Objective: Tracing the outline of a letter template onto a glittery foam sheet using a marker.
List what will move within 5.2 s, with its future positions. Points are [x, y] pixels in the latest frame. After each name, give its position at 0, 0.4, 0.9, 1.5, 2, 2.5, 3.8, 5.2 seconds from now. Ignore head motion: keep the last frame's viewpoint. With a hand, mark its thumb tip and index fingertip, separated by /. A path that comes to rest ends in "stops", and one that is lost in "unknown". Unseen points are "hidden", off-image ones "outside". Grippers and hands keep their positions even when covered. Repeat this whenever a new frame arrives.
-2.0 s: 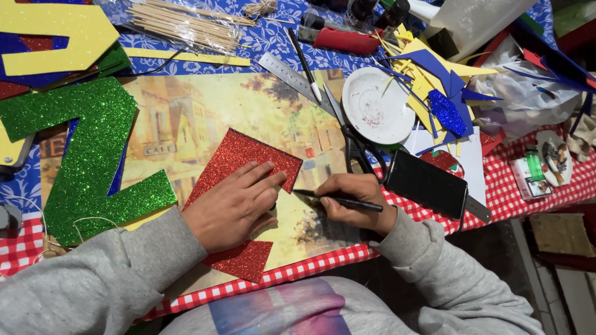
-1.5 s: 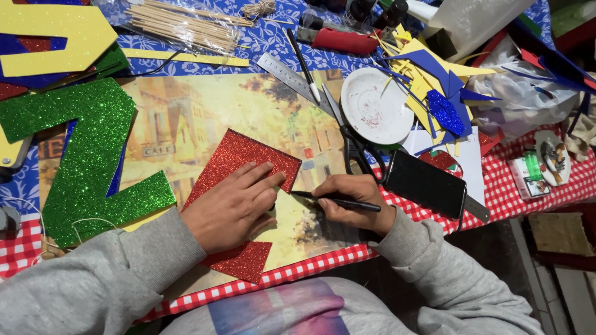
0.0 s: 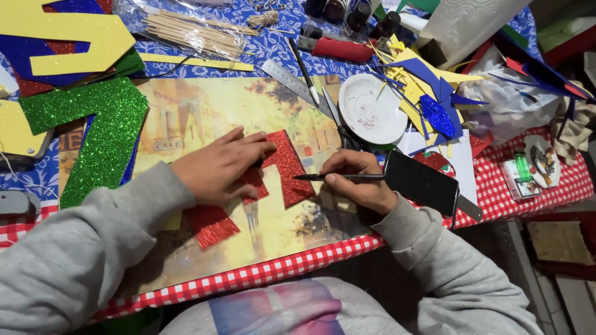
red glitter foam letter E: [253, 177] [236, 166] [234, 168] [234, 169] [234, 169] [233, 170] [233, 171] [237, 175]
black marker pen: [339, 177] [320, 171] [313, 177] [311, 178] [311, 187] [311, 191] [311, 182] [317, 179]
left hand: [257, 195]/[270, 147] [241, 184]/[264, 148] [239, 191]/[263, 147] [240, 190]/[262, 146] [239, 190]/[262, 147] [239, 190]/[262, 147] [239, 191]/[261, 147] [240, 200]/[263, 155]
right hand: [330, 178]/[325, 174] [314, 173]/[310, 169] [307, 179]/[304, 174] [304, 182]/[301, 176] [304, 191]/[301, 185] [304, 195]/[301, 188] [303, 188]/[299, 182] [309, 181]/[306, 178]

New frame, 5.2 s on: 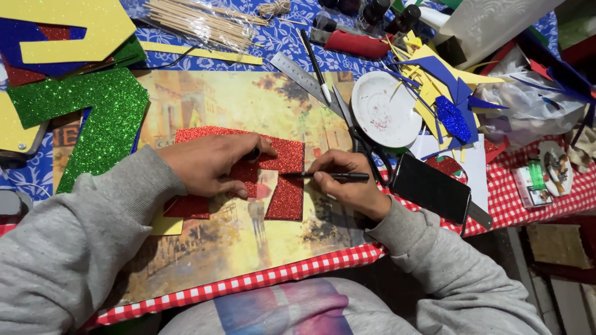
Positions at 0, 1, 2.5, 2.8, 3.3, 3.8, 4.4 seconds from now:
red glitter foam letter E: [244, 171] [243, 171] [262, 176] [259, 188] [252, 186] stops
black marker pen: [325, 176] [325, 179] [353, 177] [332, 175] [330, 170] [329, 173] [333, 176]
left hand: [247, 197]/[272, 151] [246, 197]/[271, 152] [267, 201]/[254, 170] [267, 196]/[258, 144] [259, 199]/[262, 140] stops
right hand: [317, 179]/[314, 175] [317, 179]/[314, 177] [352, 174]/[349, 166] [331, 173]/[328, 164] [326, 169]/[321, 167] [323, 172]/[318, 172] [327, 176]/[321, 176]

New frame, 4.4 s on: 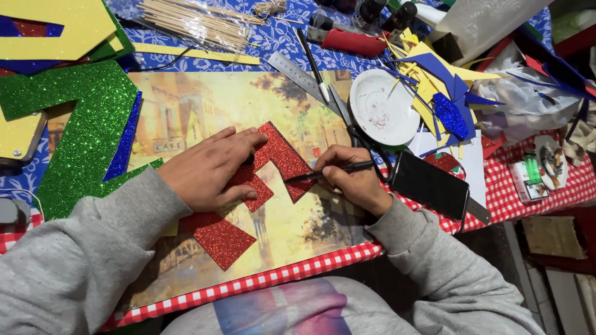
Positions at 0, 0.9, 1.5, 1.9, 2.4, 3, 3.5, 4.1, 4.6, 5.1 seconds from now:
black marker pen: [331, 172] [312, 178] [311, 178] [309, 184] [306, 187] [307, 185] [308, 182] [313, 177] [311, 177] [325, 178]
right hand: [325, 172]/[319, 172] [308, 180]/[307, 174] [307, 181]/[305, 174] [305, 186]/[303, 181] [303, 191]/[304, 185] [303, 191]/[304, 186] [306, 182]/[306, 176] [310, 178]/[309, 174] [308, 178]/[308, 173] [321, 177]/[322, 173]

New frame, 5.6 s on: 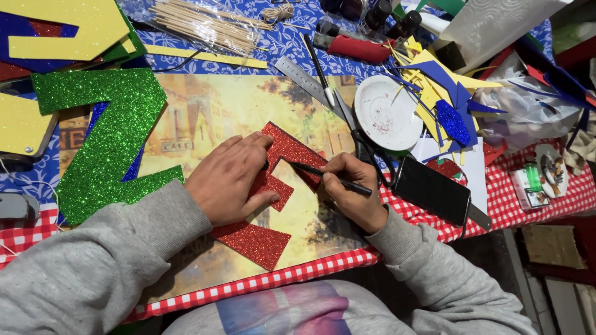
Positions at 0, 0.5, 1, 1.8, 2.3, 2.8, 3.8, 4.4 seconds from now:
red glitter foam letter E: [263, 187] [262, 186] [262, 186] [261, 173] [269, 175] stops
black marker pen: [331, 178] [322, 179] [315, 183] [361, 161] [354, 166] [332, 171] [331, 178] [331, 182]
left hand: [277, 196]/[264, 142] [277, 195]/[265, 140] [277, 195]/[265, 140] [268, 178]/[256, 145] [272, 199]/[285, 152] stops
right hand: [326, 176]/[327, 174] [319, 180]/[317, 176] [311, 187]/[308, 182] [363, 158]/[360, 153] [349, 164]/[347, 159] [328, 175]/[325, 169] [327, 180]/[324, 175] [327, 183]/[324, 178]

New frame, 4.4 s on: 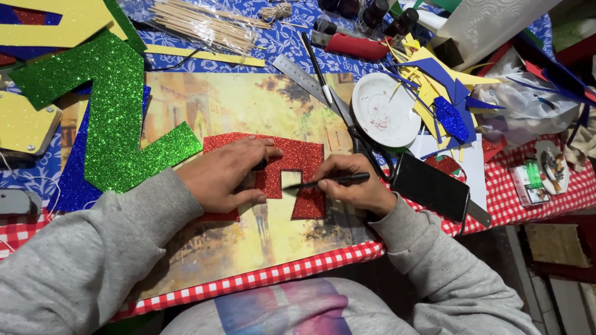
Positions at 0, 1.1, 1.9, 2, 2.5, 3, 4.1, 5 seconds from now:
red glitter foam letter E: [263, 175] [262, 176] [267, 160] [266, 151] [261, 151] stops
black marker pen: [326, 182] [326, 186] [350, 181] [341, 185] [331, 184] [329, 186] [326, 193] [321, 196]
left hand: [264, 200]/[280, 151] [263, 200]/[279, 152] [269, 180]/[256, 158] [266, 187]/[261, 174] [269, 193]/[265, 178] stops
right hand: [322, 184]/[319, 179] [322, 189]/[319, 186] [350, 177]/[346, 166] [337, 185]/[335, 174] [322, 186]/[321, 180] [319, 190]/[316, 183] [319, 192]/[318, 186] [315, 198]/[314, 191]

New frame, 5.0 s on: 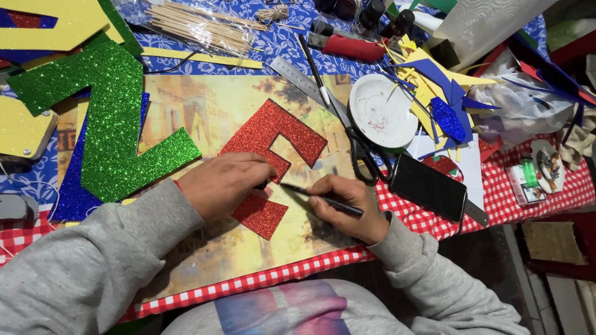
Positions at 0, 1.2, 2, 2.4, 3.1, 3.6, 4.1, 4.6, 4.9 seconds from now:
red glitter foam letter E: [261, 153] [267, 162] [277, 199] [253, 201] stops
black marker pen: [322, 198] [357, 186] [391, 197] [334, 193] [321, 193] [322, 194] [314, 185] [326, 177] [331, 197]
left hand: [267, 195]/[265, 179] [260, 178]/[259, 159] [269, 276]/[271, 248] [281, 267]/[280, 246] [282, 271]/[275, 253] [282, 272]/[275, 253] stops
right hand: [315, 200]/[315, 193] [346, 181]/[348, 174] [383, 191]/[387, 180] [329, 192]/[328, 183] [314, 198]/[311, 191] [314, 199]/[310, 193] [307, 206]/[302, 187] [319, 186]/[316, 173] [322, 200]/[315, 194]

